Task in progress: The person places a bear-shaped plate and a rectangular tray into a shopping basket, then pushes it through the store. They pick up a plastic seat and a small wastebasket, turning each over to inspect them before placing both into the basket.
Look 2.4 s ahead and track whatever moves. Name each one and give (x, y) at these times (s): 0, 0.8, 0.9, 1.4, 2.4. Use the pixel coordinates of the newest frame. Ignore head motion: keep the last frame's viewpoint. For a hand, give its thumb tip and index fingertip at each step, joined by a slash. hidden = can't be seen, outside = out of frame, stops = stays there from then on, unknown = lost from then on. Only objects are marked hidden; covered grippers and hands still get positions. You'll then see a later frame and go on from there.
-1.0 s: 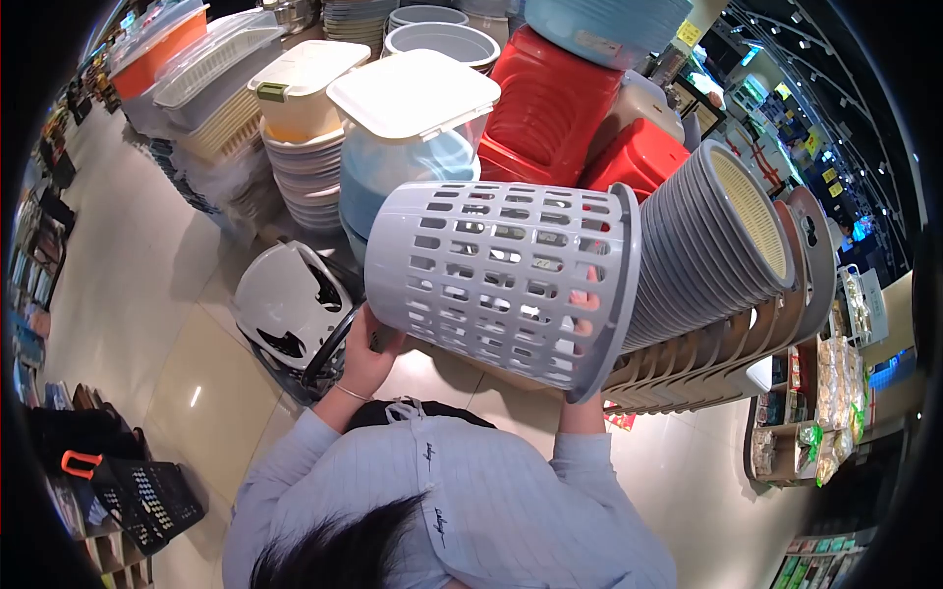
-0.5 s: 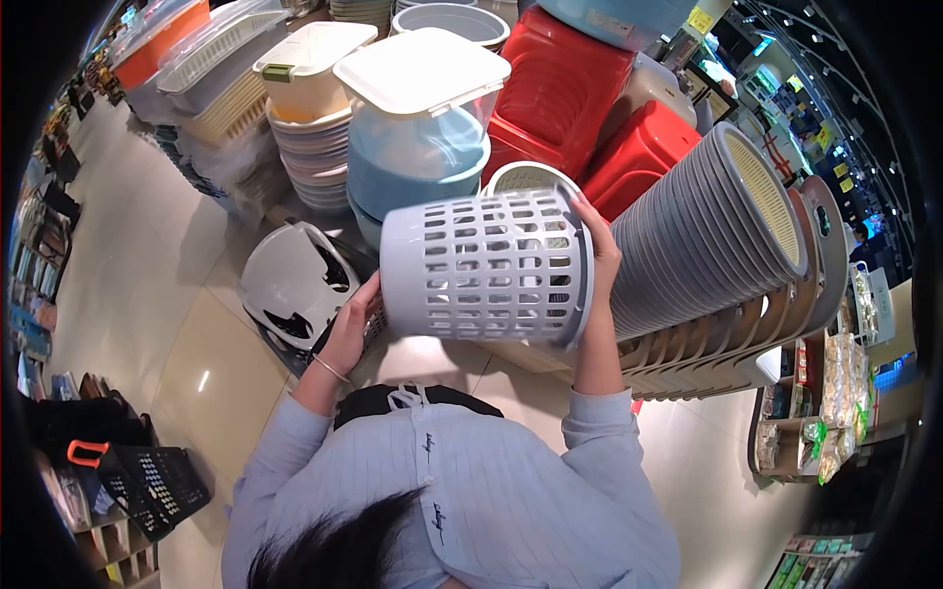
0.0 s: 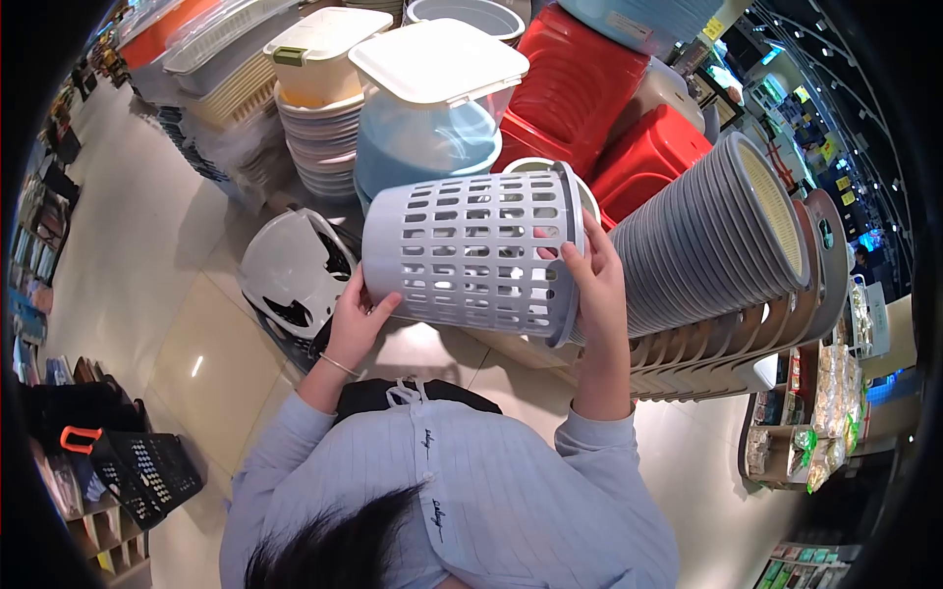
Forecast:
gray perforated plastic wastebasket: (474, 253) (460, 221) (465, 243) (471, 236) (437, 257)
left hand: (399, 298)/(381, 258) (360, 280)/(339, 247) (364, 273)/(351, 245) (380, 289)/(363, 252) (360, 302)/(345, 235)
right hand: (567, 247)/(577, 204) (542, 304)/(533, 261) (545, 280)/(534, 246) (566, 253)/(547, 243) (547, 252)/(522, 258)

